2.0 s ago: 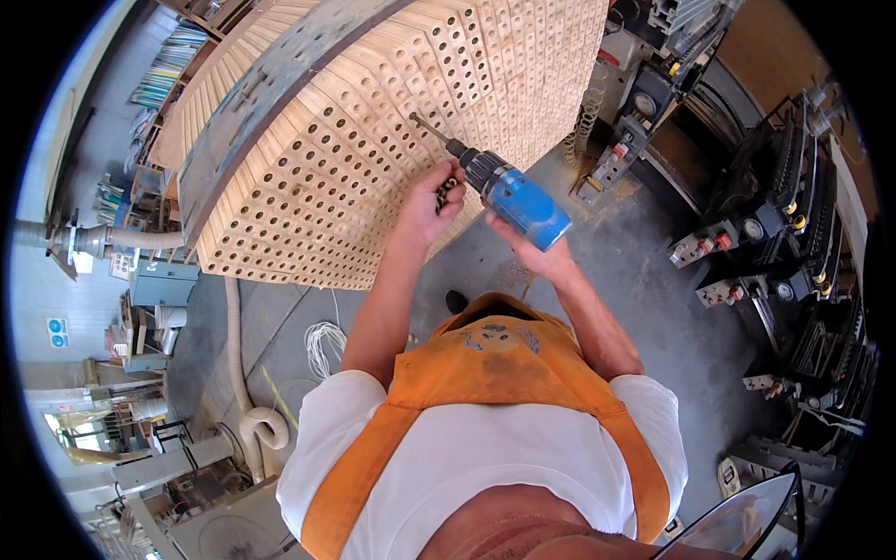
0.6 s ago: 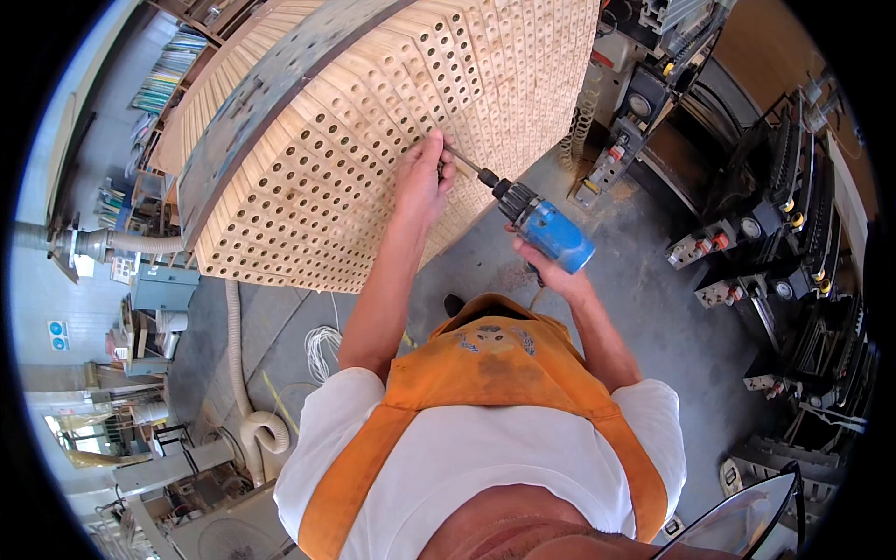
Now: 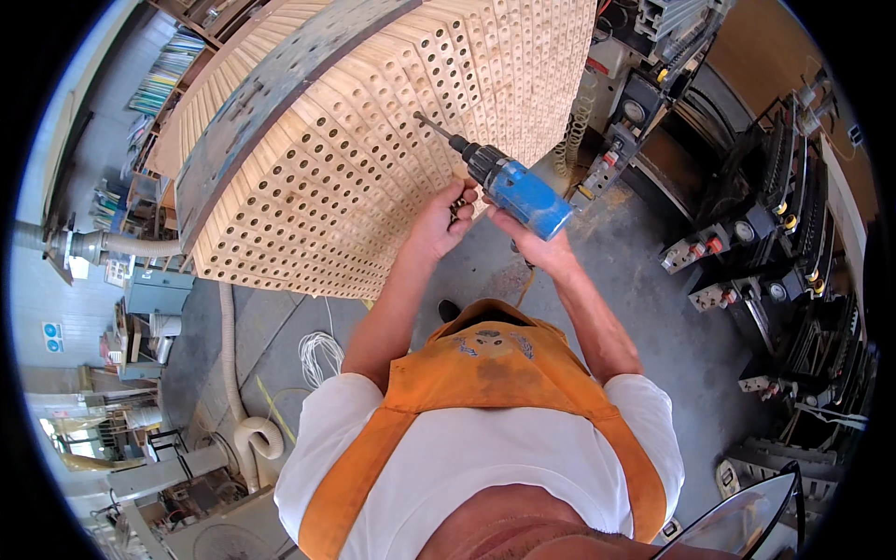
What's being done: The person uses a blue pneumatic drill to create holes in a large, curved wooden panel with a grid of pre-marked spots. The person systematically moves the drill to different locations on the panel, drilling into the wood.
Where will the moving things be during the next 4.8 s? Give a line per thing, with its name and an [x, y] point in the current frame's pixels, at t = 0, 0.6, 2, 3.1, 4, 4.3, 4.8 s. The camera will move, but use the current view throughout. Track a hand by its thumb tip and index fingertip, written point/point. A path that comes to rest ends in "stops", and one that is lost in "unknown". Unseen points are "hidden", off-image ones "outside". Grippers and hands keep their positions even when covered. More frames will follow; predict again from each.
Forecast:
blue pneumatic drill: [517, 190] [543, 209] [528, 177] [559, 216] [547, 166] [531, 172] [542, 191]
handful of small metal inserts: [455, 211] [420, 181] [457, 213] [436, 149] [440, 135] [470, 200] [427, 187]
left hand: [457, 180]/[473, 183] [417, 148]/[432, 147] [459, 183]/[475, 181] [433, 114]/[448, 115] [430, 104]/[449, 105] [474, 176]/[489, 177] [426, 157]/[441, 151]
right hand: [494, 215]/[492, 193] [513, 228]/[513, 205] [507, 201]/[506, 181] [529, 232]/[531, 209] [512, 187]/[510, 169] [505, 193]/[503, 174] [515, 211]/[517, 190]

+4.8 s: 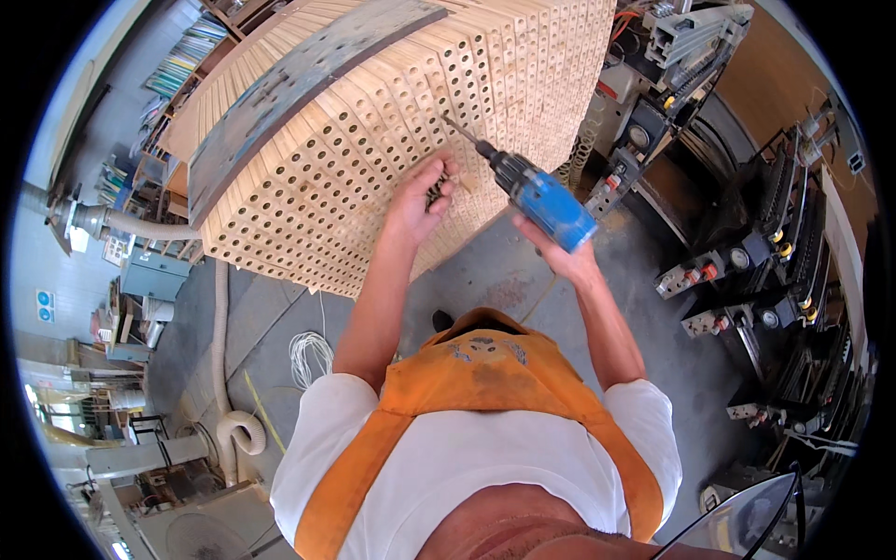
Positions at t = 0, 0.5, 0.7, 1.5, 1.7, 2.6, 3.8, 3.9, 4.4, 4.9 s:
blue pneumatic drill: [545, 203] [564, 229] [544, 202] [529, 186] [536, 209] [514, 200] [542, 230] [525, 218] [497, 213] [520, 238]
handful of small metal inserts: [434, 192] [439, 176] [435, 151] [446, 220] [419, 193] [447, 205] [417, 185] [414, 172] [457, 242] [420, 222]
left hand: [435, 163]/[450, 159] [445, 141]/[460, 151] [433, 119]/[452, 124] [452, 192]/[466, 192] [425, 158]/[439, 159] [451, 177]/[467, 177] [418, 149]/[435, 148] [409, 141]/[428, 134] [464, 217]/[469, 224] [416, 195]/[432, 201]
right hand: [517, 220]/[520, 200] [536, 247]/[534, 225] [511, 221]/[511, 203] [500, 209]/[501, 188] [509, 230]/[511, 207] [489, 220]/[490, 199] [509, 248]/[508, 227] [492, 237]/[491, 216] [473, 234]/[475, 217] [491, 254]/[495, 228]

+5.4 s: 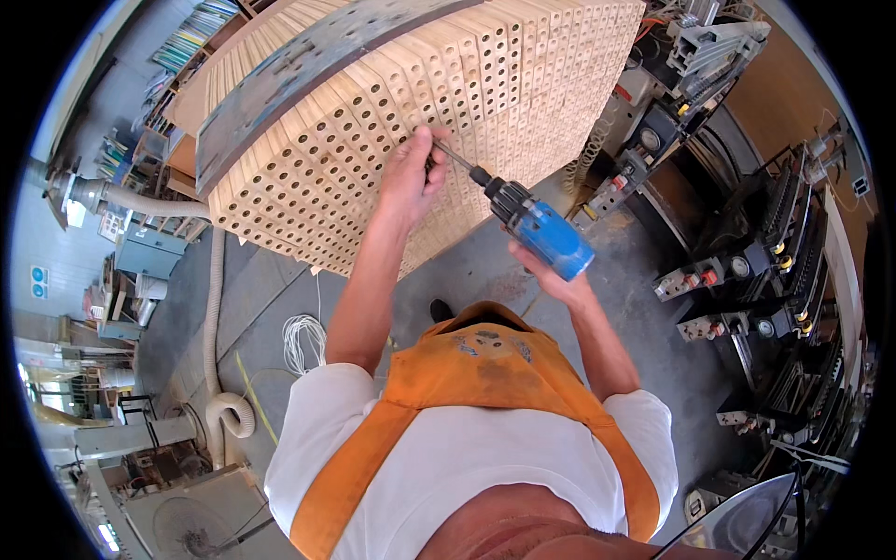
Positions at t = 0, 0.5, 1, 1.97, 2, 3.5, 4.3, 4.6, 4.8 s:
blue pneumatic drill: [542, 231] [508, 209] [512, 206] [523, 196] [522, 196] [538, 195] [535, 182] stops
handful of small metal inserts: [430, 164] [456, 224] [426, 204] [434, 203] [440, 209] [426, 139] [460, 226] [470, 288] [461, 275]
left hand: [422, 128]/[446, 138] [458, 193]/[469, 208] [431, 168]/[445, 166] [445, 171]/[458, 168] [450, 183]/[463, 179] [421, 100]/[445, 104] [460, 198]/[473, 210] [482, 266]/[492, 274] [475, 249]/[488, 255]
right hand: [509, 248]/[513, 226] [484, 229]/[488, 206] [485, 227]/[489, 206] [487, 218]/[491, 196] [487, 218]/[491, 196] [501, 215]/[503, 189] [504, 202]/[506, 177] [502, 206]/[508, 183] [498, 206]/[506, 184]

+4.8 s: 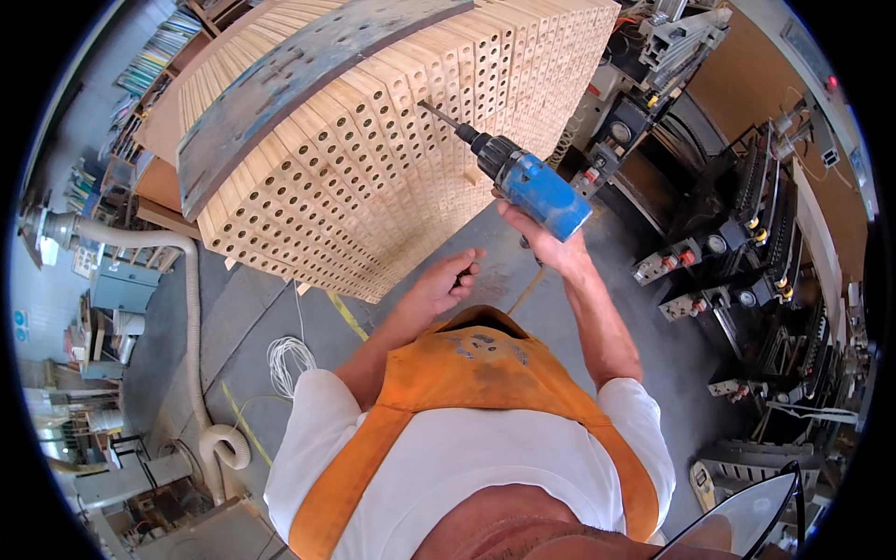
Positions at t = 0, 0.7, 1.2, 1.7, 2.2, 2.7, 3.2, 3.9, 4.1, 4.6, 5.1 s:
blue pneumatic drill: [533, 189] [587, 207] [561, 198] [550, 184] [543, 196] [593, 210] [561, 179] [549, 172] [550, 170] [601, 198] [572, 160]
handful of small metal inserts: [459, 280] [437, 188] [445, 144] [480, 238] [451, 201] [461, 167] [453, 140] [483, 240] [482, 231] [460, 162] [464, 130]
left hand: [470, 254]/[483, 258] [443, 147]/[460, 153] [443, 108]/[463, 103] [489, 211]/[502, 215] [458, 171]/[467, 167] [462, 129]/[481, 143] [448, 102]/[469, 97] [492, 215]/[504, 220] [491, 209]/[503, 208] [463, 126]/[479, 134] [463, 98]/[477, 98]
right hand: [501, 209]/[506, 187] [562, 234]/[553, 210] [528, 216]/[526, 191] [519, 205]/[518, 187] [519, 212]/[520, 189] [565, 231]/[558, 210] [530, 195]/[528, 177] [525, 189]/[527, 180] [524, 189]/[529, 177] [573, 221]/[566, 200] [540, 179]/[537, 162]

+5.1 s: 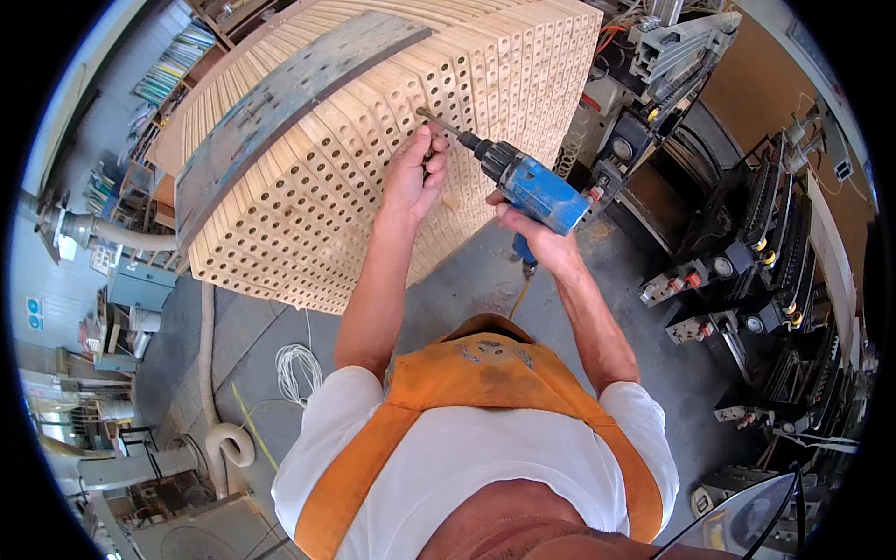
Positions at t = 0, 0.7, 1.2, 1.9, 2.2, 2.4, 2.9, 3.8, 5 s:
blue pneumatic drill: [533, 189] [545, 217] [564, 239] [531, 173] [528, 175] [525, 173] [555, 215] [564, 236] [524, 193]
handful of small metal inserts: [427, 162] [436, 220] [445, 179] [479, 248] [464, 237] [453, 229] [420, 206] [415, 194] [414, 155]
left hand: [423, 130]/[440, 128] [434, 183]/[449, 187] [436, 141]/[458, 157] [485, 234]/[496, 232] [490, 255]/[500, 257] [476, 248]/[488, 253] [419, 174]/[435, 175] [434, 159]/[449, 167] [405, 116]/[427, 109]
right hand: [497, 211]/[497, 193] [514, 237]/[518, 215] [534, 256]/[535, 229] [499, 199]/[499, 185] [498, 199]/[499, 183] [492, 199]/[493, 180] [523, 239]/[520, 213] [531, 259]/[527, 238] [488, 216]/[486, 195]

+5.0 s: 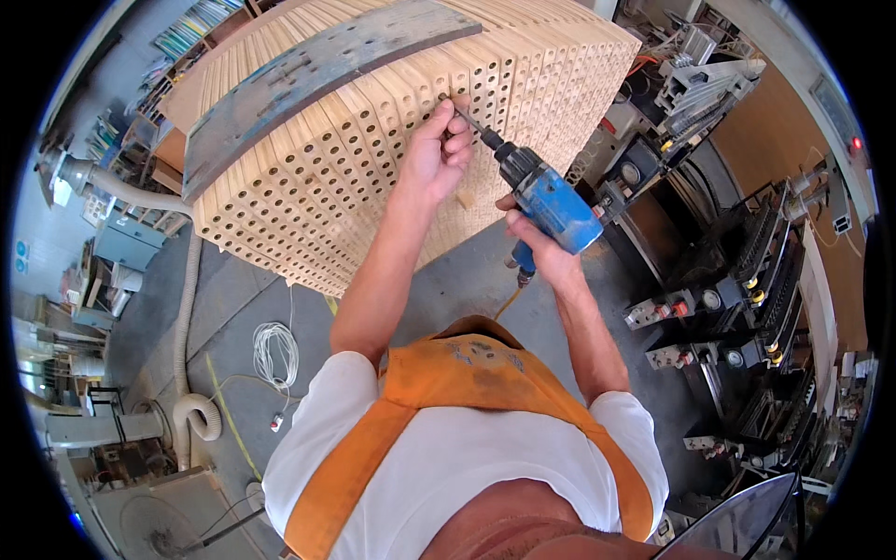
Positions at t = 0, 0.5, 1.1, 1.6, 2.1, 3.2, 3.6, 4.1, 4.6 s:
blue pneumatic drill: [549, 200] [546, 194] [571, 226] [537, 203] [527, 199] [524, 210] [518, 202] [510, 201] [546, 231]
handful of small metal inserts: [447, 144] [455, 230] [422, 167] [437, 142] [456, 221] [415, 156] hidden hidden hidden
left hand: [445, 105]/[468, 102] [462, 202]/[477, 212] [418, 130]/[440, 131] [431, 114]/[451, 111] [461, 196]/[477, 198] [416, 121]/[439, 119] [449, 195]/[464, 204] [433, 176]/[447, 185] [400, 136]/[422, 149]
right hand: [511, 216]/[511, 196] [513, 212]/[517, 188] [532, 250]/[532, 218] [496, 219]/[499, 201] [493, 219]/[496, 194] [486, 228]/[486, 209] [484, 223]/[488, 202] [477, 224]/[483, 198] [509, 256]/[511, 228]

